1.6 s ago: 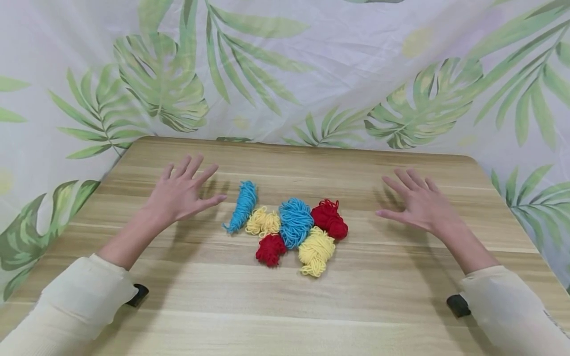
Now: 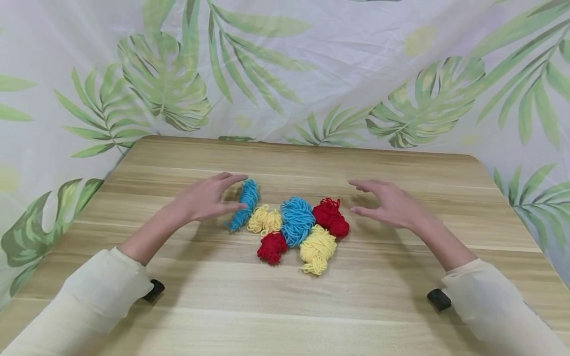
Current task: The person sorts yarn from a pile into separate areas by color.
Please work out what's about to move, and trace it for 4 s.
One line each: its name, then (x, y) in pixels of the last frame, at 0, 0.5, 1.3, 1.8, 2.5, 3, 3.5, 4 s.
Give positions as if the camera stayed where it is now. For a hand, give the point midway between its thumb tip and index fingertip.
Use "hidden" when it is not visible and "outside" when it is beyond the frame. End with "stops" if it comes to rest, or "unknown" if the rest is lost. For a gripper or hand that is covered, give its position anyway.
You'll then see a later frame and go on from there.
slim blue yarn skein: (245, 205) (245, 205) (245, 205) (242, 203) (242, 202) (237, 200) (226, 195) (213, 194)
left hand: (238, 190) (239, 195) (243, 202) (240, 201) (240, 202) (234, 197) (223, 191) (210, 191)
right hand: (340, 195) (330, 193) (309, 197) (296, 204) (286, 208) (283, 209) (283, 211) (283, 214)

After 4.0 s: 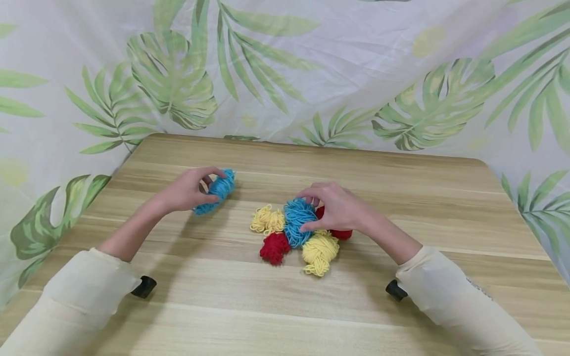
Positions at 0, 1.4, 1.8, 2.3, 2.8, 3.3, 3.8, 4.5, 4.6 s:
slim blue yarn skein: (217, 192) (176, 194) (179, 199) (185, 204) stops
thick blue yarn bundle: (299, 222) (299, 222) (299, 222) (299, 223) (298, 224) (298, 221) (300, 213) (295, 202) (293, 202)
left hand: (214, 189) (173, 190) (176, 196) (181, 202) (183, 198) (185, 200) stops
right hand: (286, 214) (286, 215) (287, 218) (288, 218) (289, 216) (290, 212) (294, 204) (290, 194) (289, 194)

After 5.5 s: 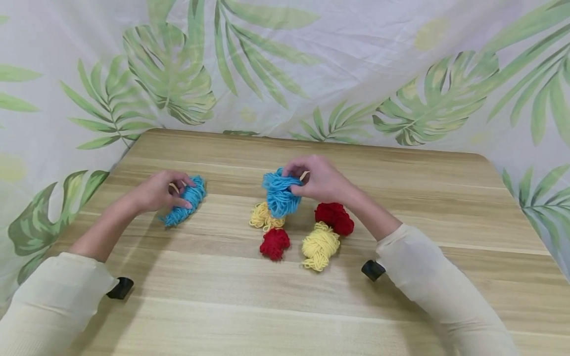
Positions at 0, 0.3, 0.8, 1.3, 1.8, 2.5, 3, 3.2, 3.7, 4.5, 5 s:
thick blue yarn bundle: (282, 193) (274, 191) (265, 192) (259, 193) (251, 193) (242, 196) (235, 196) (232, 195) (228, 197) (215, 198) (210, 196)
right hand: (278, 184) (271, 183) (261, 182) (254, 183) (244, 183) (234, 185) (227, 185) (226, 185) (219, 186) (207, 187) (203, 184)

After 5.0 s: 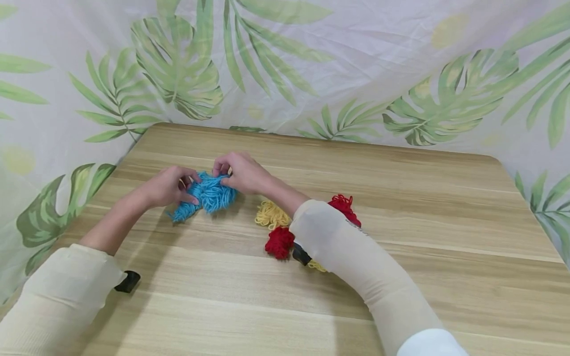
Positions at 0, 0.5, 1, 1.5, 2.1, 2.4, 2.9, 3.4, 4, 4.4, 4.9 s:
right hand: (209, 181) (207, 184) (208, 189) (211, 186) (231, 187) (244, 190) (263, 197) (283, 199) (291, 201) (287, 204) (303, 201)

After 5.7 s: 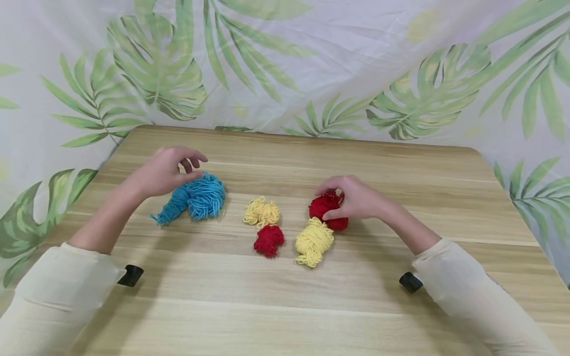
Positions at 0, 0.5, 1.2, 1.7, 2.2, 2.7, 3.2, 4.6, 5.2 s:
large red yarn bundle: (329, 211) (330, 208) (333, 201) (333, 190) (330, 184) (330, 180) (325, 171) (320, 156) (320, 154)
left hand: (197, 170) (216, 172) (233, 180) (246, 189) (253, 198) (259, 209) (259, 222) (258, 237) (261, 241)
right hand: (309, 206) (313, 205) (319, 193) (321, 182) (320, 174) (319, 169) (317, 162) (312, 147) (310, 146)

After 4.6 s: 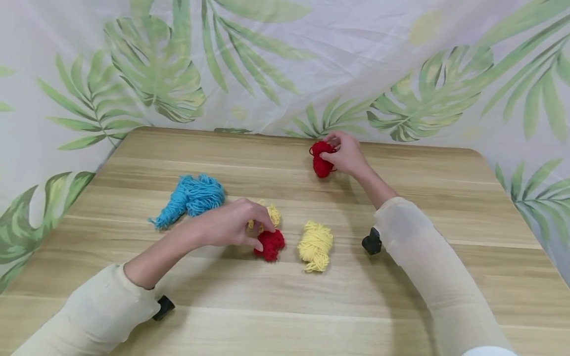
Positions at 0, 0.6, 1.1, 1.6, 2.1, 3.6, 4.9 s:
small red yarn ball: (270, 244) (271, 245) (271, 245) (271, 245) (271, 244) (275, 238) (284, 201)
left hand: (258, 241) (261, 245) (261, 246) (262, 246) (263, 245) (266, 237) (274, 200)
right hand: (313, 149) (311, 148) (310, 151) (306, 157) stops

